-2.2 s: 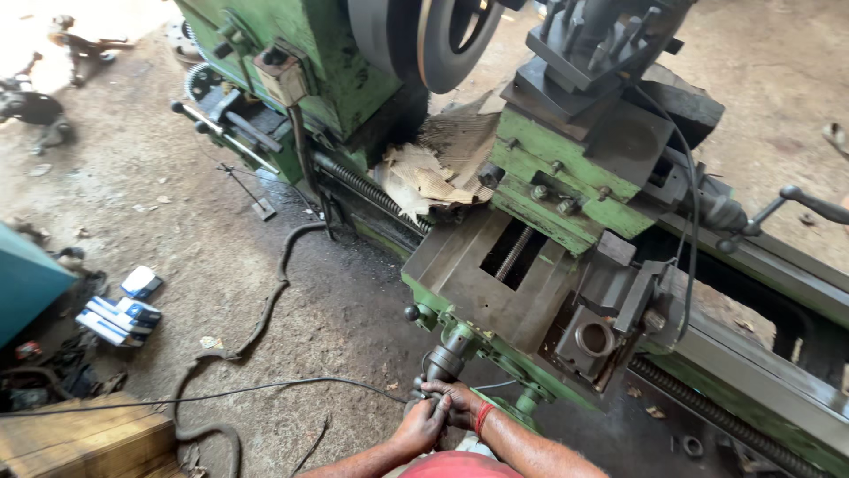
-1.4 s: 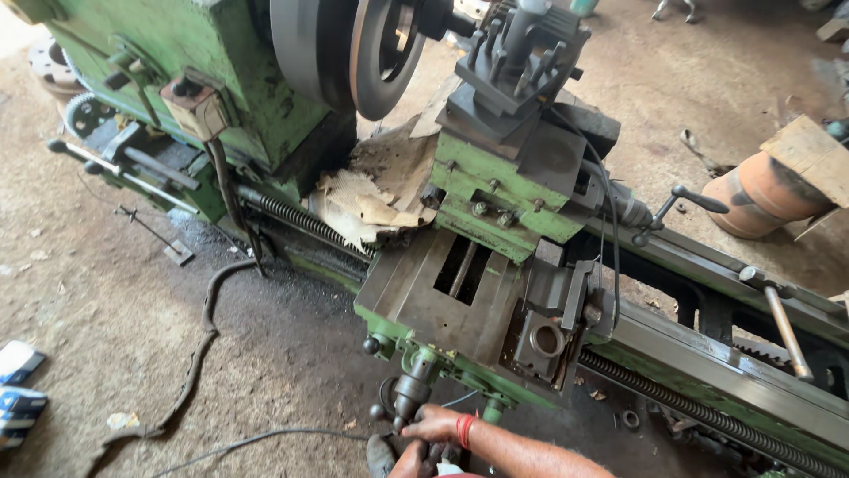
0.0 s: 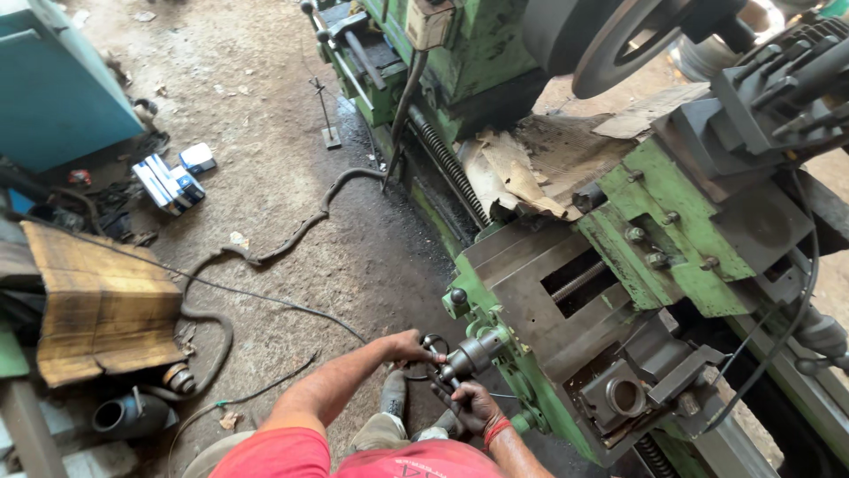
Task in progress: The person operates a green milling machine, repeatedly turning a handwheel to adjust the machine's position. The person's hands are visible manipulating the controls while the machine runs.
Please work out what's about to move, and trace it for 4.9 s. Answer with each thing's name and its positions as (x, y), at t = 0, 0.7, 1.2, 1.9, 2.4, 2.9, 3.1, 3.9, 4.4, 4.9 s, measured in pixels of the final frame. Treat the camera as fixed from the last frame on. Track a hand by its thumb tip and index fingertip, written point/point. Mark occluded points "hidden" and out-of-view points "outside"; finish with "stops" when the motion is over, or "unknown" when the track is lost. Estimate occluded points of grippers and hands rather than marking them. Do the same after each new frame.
metal ball-crank handwheel: (442, 372) (456, 365) (454, 367) (461, 371) (461, 372) (455, 375) (448, 370) (465, 364) (458, 363) (478, 373)
left hand: (440, 361)/(421, 359) (459, 365)/(445, 364) (485, 382)/(475, 398) (496, 412)/(488, 417) (482, 410)/(475, 408) (448, 397)/(450, 385) (444, 380)/(443, 370) (465, 356)/(445, 355) (459, 364)/(442, 349) (492, 364)/(480, 390)
right hand: (455, 396)/(444, 379) (463, 352)/(454, 359) (463, 364)/(452, 366) (470, 373)/(464, 381) (460, 380)/(458, 380) (453, 358)/(454, 368) (453, 368)/(454, 370) (471, 386)/(463, 369) (471, 374)/(466, 375) (481, 358)/(469, 366)

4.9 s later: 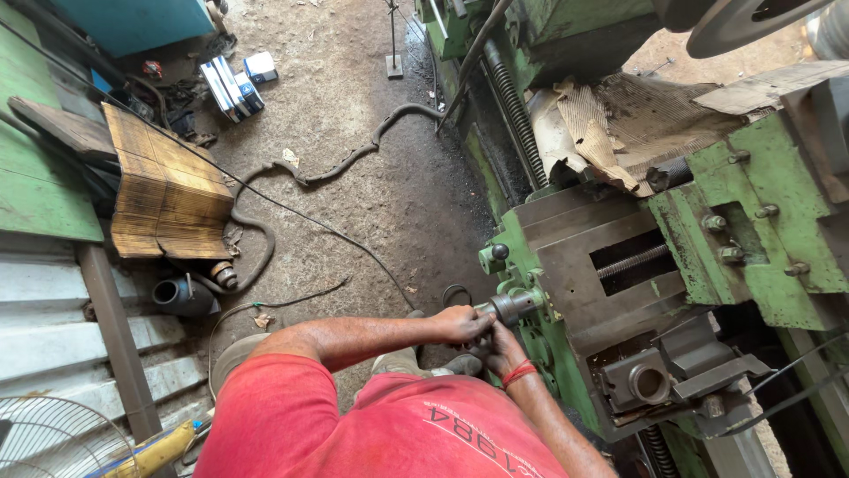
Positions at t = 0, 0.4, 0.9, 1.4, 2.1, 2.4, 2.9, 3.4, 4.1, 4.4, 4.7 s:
metal ball-crank handwheel: (479, 323) (468, 320) (461, 319) (453, 310) (451, 307) (459, 305) (463, 302) (474, 314) (466, 312) stops
left hand: (494, 317)/(477, 338) (498, 352)/(487, 365) (473, 361)/(471, 358) (449, 337)/(452, 327) (445, 291)/(441, 295) (462, 288)/(449, 286) (463, 304)/(446, 283) (486, 302)/(464, 323) (494, 346)/(484, 358) (484, 354)/(481, 352) (476, 353)/(474, 348)
right hand: (485, 309)/(471, 314) (474, 323)/(467, 327) (467, 330)/(463, 333) (463, 298)/(454, 305) (456, 318)/(455, 310) (461, 320)/(463, 315) (470, 307)/(460, 314) (473, 301)/(463, 305) (473, 312)/(455, 316) (466, 322)/(462, 326) (460, 321)/(459, 324)

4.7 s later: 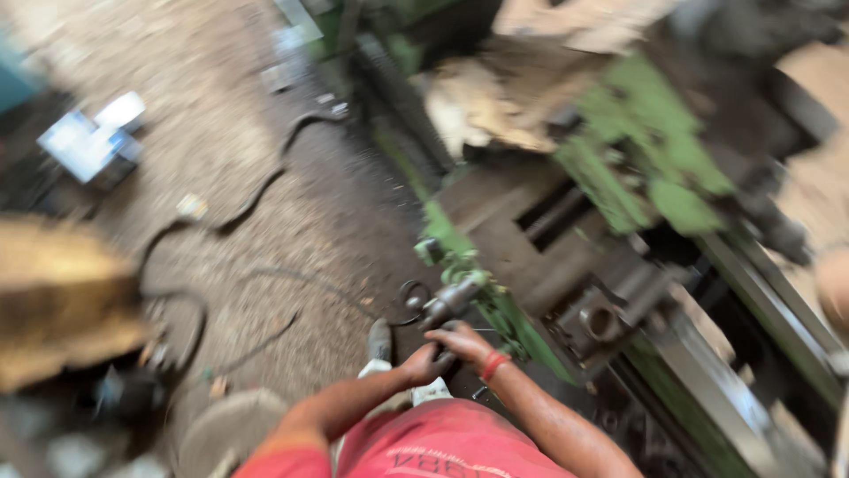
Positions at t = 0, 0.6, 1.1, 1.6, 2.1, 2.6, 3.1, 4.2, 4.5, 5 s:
metal ball-crank handwheel: (430, 321) (432, 319) (437, 320) (442, 321) (447, 319) (446, 312) (438, 328) (432, 316) stops
left hand: (455, 357)/(452, 351) (436, 345)/(437, 328) (432, 320)/(437, 293) (439, 300)/(430, 304) (448, 314)/(424, 309) (445, 314)/(430, 297) (452, 327)/(449, 344) (464, 348)/(460, 348) (458, 350)/(455, 348) (440, 335)/(441, 323)
right hand: (429, 334)/(430, 336) (430, 303)/(427, 310) (433, 325)/(434, 319) (454, 339)/(442, 325) (446, 336)/(446, 330) (446, 298)/(442, 311) (436, 315)/(424, 320) (436, 323)/(436, 329) (438, 333)/(434, 325) (438, 316)/(430, 316)

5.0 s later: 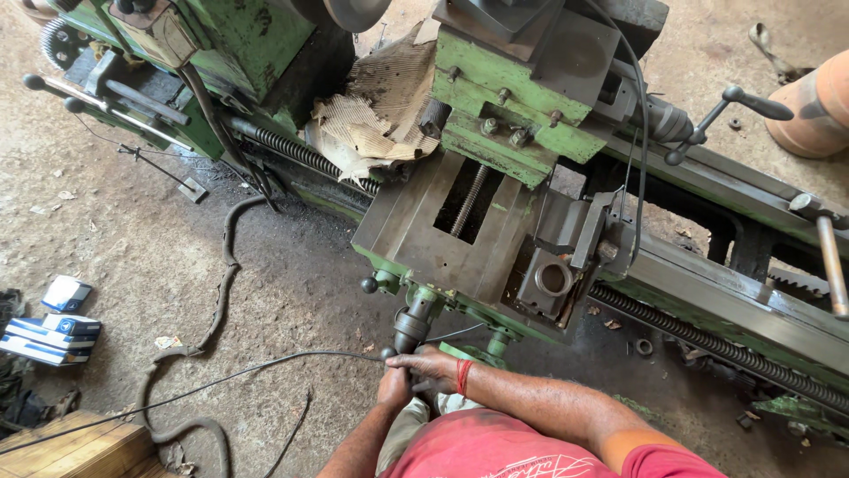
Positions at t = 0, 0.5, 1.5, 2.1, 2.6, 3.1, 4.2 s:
left hand: (416, 372)/(414, 360) (398, 361)/(390, 341) (393, 347)/(376, 352) (397, 349)/(378, 354) (394, 343)/(409, 367) (405, 347)/(409, 366) (437, 364)/(420, 355)
right hand: (391, 362)/(392, 362) (384, 362)/(385, 364) (408, 371)/(398, 360) (402, 353)/(398, 356) (404, 344)/(400, 352) (406, 346)/(406, 359) (423, 346)/(418, 359)

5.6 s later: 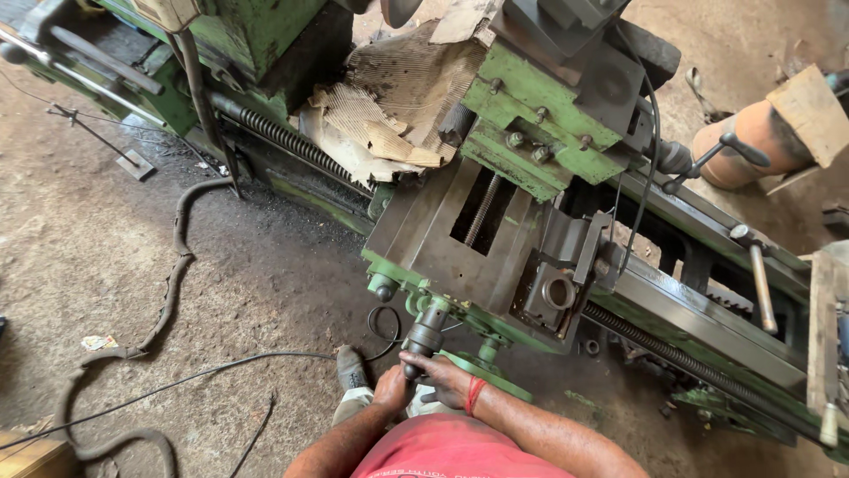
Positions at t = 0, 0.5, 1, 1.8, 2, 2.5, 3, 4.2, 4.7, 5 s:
left hand: (415, 377)/(414, 367) (405, 371)/(404, 345) (395, 355)/(393, 356) (409, 369)/(375, 364) (414, 369)/(391, 366) (421, 373)/(426, 395) (436, 386)/(436, 400) (450, 364)/(443, 359) unknown
right hand: (407, 356)/(405, 362) (411, 371)/(408, 365) (413, 376)/(407, 371) (411, 374)/(409, 364) (410, 370)/(408, 377) (411, 370)/(413, 378) (411, 378)/(401, 379) (412, 377)/(409, 370) unknown

